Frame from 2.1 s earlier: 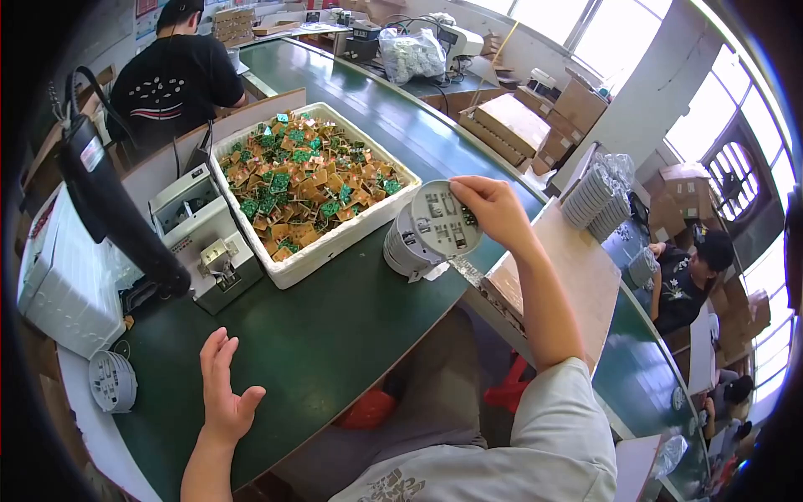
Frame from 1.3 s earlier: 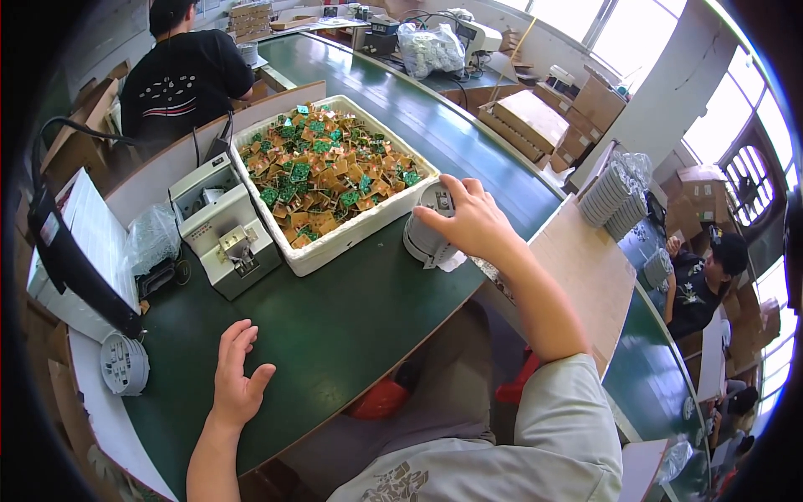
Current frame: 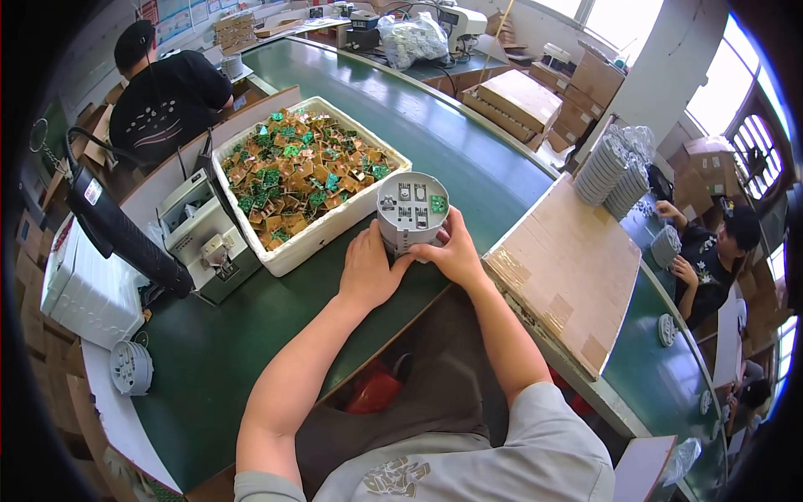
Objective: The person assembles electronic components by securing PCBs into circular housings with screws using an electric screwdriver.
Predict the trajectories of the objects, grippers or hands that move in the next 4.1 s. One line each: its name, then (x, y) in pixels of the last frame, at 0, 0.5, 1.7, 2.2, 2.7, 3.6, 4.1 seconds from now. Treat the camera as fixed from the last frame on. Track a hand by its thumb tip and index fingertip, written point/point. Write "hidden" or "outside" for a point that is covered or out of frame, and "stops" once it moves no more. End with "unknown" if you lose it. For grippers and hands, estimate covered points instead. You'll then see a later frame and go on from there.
round gray plastic housing: (413, 203) (431, 201) (423, 199) stops
round gray plastic housing: (125, 368) (125, 368) (244, 333) (233, 333) (242, 323) (230, 328) hidden
small green and brown circuit board: hidden hidden hidden (291, 206) (269, 298) (269, 323) (270, 323)
left hand: (410, 257)/(378, 222) (314, 374)/(306, 353) (277, 360)/(273, 344) (270, 366)/(261, 346) (268, 365)/(261, 348) (272, 361)/(242, 329) unknown
right hand: (413, 249)/(433, 205) (418, 260)/(439, 219) (304, 217)/(307, 213) (297, 208)/(299, 206) (277, 293)/(274, 293) (281, 327)/(261, 320) (285, 323)/(269, 315)

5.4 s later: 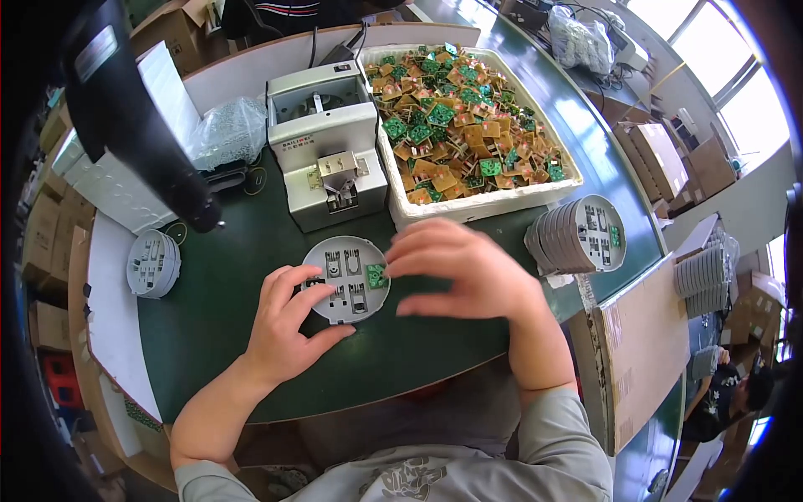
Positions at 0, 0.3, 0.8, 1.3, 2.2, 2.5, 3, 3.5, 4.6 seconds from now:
black electric screwdriver: (136, 125) (136, 125) (136, 125) (136, 125) (418, 33) (384, 55) (467, 179) (447, 187) (298, 68)
round gray plastic housing: (345, 279) (335, 303) (333, 310) (358, 293) (373, 290) (372, 290) (374, 290) (369, 295) (367, 288)
small green and brown circuit board: (376, 276) (379, 279) (383, 283) (386, 287) (400, 280) (400, 279) (401, 279) (396, 285) (393, 277)
left hand: (341, 327)/(332, 288) (296, 312)/(309, 298) (294, 291)/(313, 301) (351, 358)/(336, 295) (360, 347)/(339, 287) (362, 346)/(342, 286) (359, 347)/(340, 285) (355, 344)/(341, 290) (341, 330)/(335, 293)
right hand: (414, 279)/(405, 248) (383, 319)/(372, 300) (367, 282)/(360, 295) (397, 295)/(385, 282) (452, 63)/(336, 68) (400, 94)/(326, 89) (503, 240)/(383, 208) (449, 271)/(366, 220) (415, 259)/(419, 245)

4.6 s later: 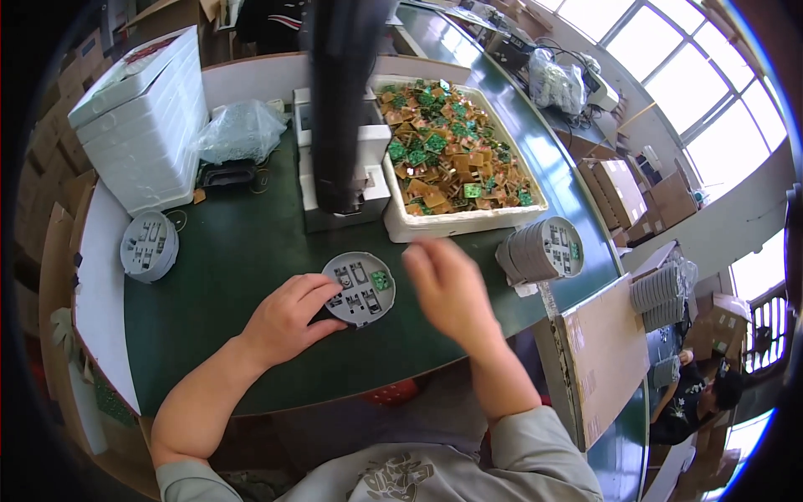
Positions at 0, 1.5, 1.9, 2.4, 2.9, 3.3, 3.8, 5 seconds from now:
round gray plastic housing: (358, 289) (574, 244) stops
round gray plastic housing: (147, 243) (145, 244) (199, 281) (339, 278) (345, 278) (349, 271) (346, 274) (350, 277)
small green and brown circuit board: (380, 281) (587, 248) stops
small green and brown circuit board: hidden hidden hidden hidden (377, 256) (380, 253) (380, 277) (368, 292)
left hand: (335, 324)/(334, 288) (157, 278)/(152, 269) (208, 326)/(211, 320) (334, 318)/(341, 311) (334, 312)/(332, 286) (327, 307)/(325, 274) (323, 310)/(328, 296) (327, 314)/(331, 303)
right hand: (411, 258)/(413, 248) (581, 302)/(588, 286) (506, 274)/(509, 256) (436, 201)/(442, 193) (381, 267)/(374, 235) (380, 276)/(370, 248) (381, 292)/(372, 273) (383, 304)/(382, 294)

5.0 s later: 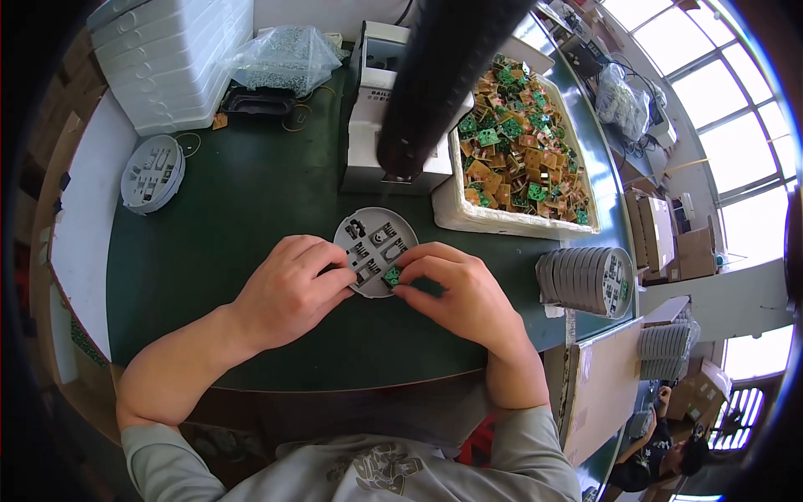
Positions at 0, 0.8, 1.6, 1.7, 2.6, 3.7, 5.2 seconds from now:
black electric screwdriver: (445, 69) (445, 69) (445, 69) (445, 69) (445, 69) (534, 147) outside
round gray plastic housing: (375, 252) (369, 249) (351, 281) (353, 267) (355, 267) (363, 266) (344, 251)
left hand: (340, 289)/(348, 279) (343, 290)/(350, 278) (332, 288)/(331, 254) (331, 285)/(334, 255) (338, 327)/(355, 235) (347, 326)/(360, 239) (296, 215)/(354, 233)
right hand: (406, 293)/(408, 282) (406, 284)/(403, 266) (403, 264)/(388, 267) (408, 284)/(399, 273) (137, 110)/outside (553, 179)/(455, 146) (514, 99)/(483, 45)

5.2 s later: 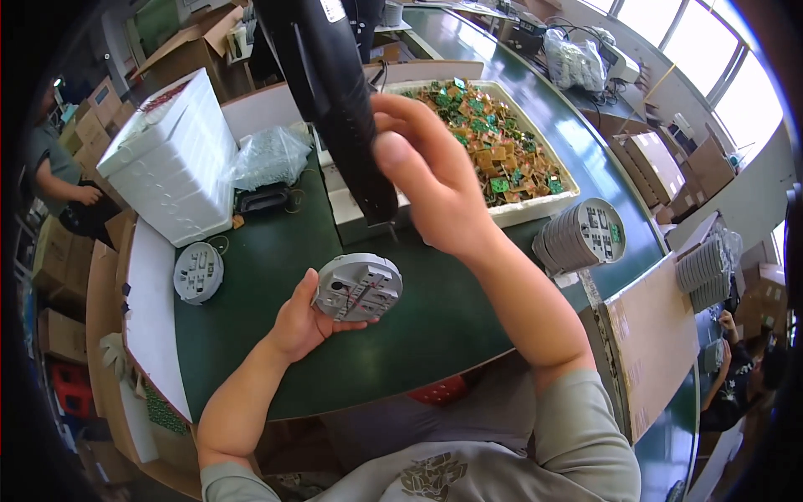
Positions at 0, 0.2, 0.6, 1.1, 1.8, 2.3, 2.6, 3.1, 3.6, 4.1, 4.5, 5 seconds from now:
black electric screwdriver: (336, 100) (155, 156) stops
round gray plastic housing: (358, 289) (353, 289) (355, 290) (402, 276) (589, 224) (606, 228) stops
round gray plastic housing: (197, 271) (197, 271) (197, 271) (197, 271) (197, 271) (197, 271) (197, 271) (273, 283) (214, 276) (342, 311) (392, 289) (382, 284)
round gray plastic housing: hidden hidden hidden hidden hidden hidden hidden (275, 293) (230, 284) stops
small green and brown circuit board: hidden hidden hidden (433, 276) (528, 255) (589, 240) (621, 232) stops
left hand: (308, 270)/(359, 272) (302, 262)/(362, 276) (310, 278)/(356, 276) (379, 351)/(355, 281) (380, 342)/(371, 295) (362, 320)/(359, 295) (212, 302)/(206, 287) (267, 327)/(268, 321) (220, 312)/(216, 307) (341, 345)/(342, 345) (387, 321)/(391, 315) (380, 319)/(383, 313)
right hand: (381, 146)/(359, 117) (406, 224)/(386, 209) (389, 264)/(374, 265) (427, 260)/(415, 252) (612, 206)/(607, 201) (616, 226)/(619, 199) (545, 305)/(541, 292) (491, 202)/(487, 193) (464, 176)/(464, 169) (467, 163)/(466, 159) (457, 188)/(449, 181) (473, 174)/(471, 169)

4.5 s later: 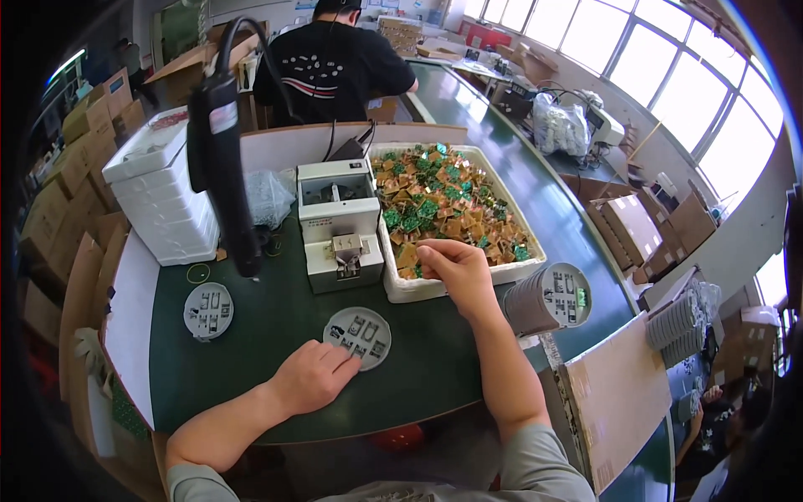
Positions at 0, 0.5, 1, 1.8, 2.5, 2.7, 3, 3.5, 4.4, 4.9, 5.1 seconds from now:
round gray plastic housing: (356, 339) (347, 333) (342, 340) (348, 336) (346, 333) (345, 334) (346, 335) (341, 333) (345, 335) (351, 347) (349, 346)
small green and brown circuit board: hidden (440, 236) (361, 345) (378, 315) (383, 326) (374, 343) (373, 345) hidden hidden (375, 346) (374, 346)
left hand: (350, 367)/(354, 362) (343, 364)/(346, 359) (354, 360)/(348, 334) (348, 373)/(341, 320) (343, 370)/(338, 315) (345, 373)/(338, 318) (346, 374)/(338, 319) (335, 356)/(325, 322) (325, 352)/(319, 335) (355, 390)/(353, 335) (354, 390)/(351, 332)
right hand: (425, 251)/(419, 245) (443, 239)/(442, 234) (374, 338)/(366, 333) (378, 330)/(371, 307) (388, 340)/(381, 312) (381, 354)/(370, 328) (375, 357)/(366, 331) (378, 352)/(367, 332) (376, 338)/(369, 335) (383, 342)/(374, 322) (327, 275)/(334, 206)

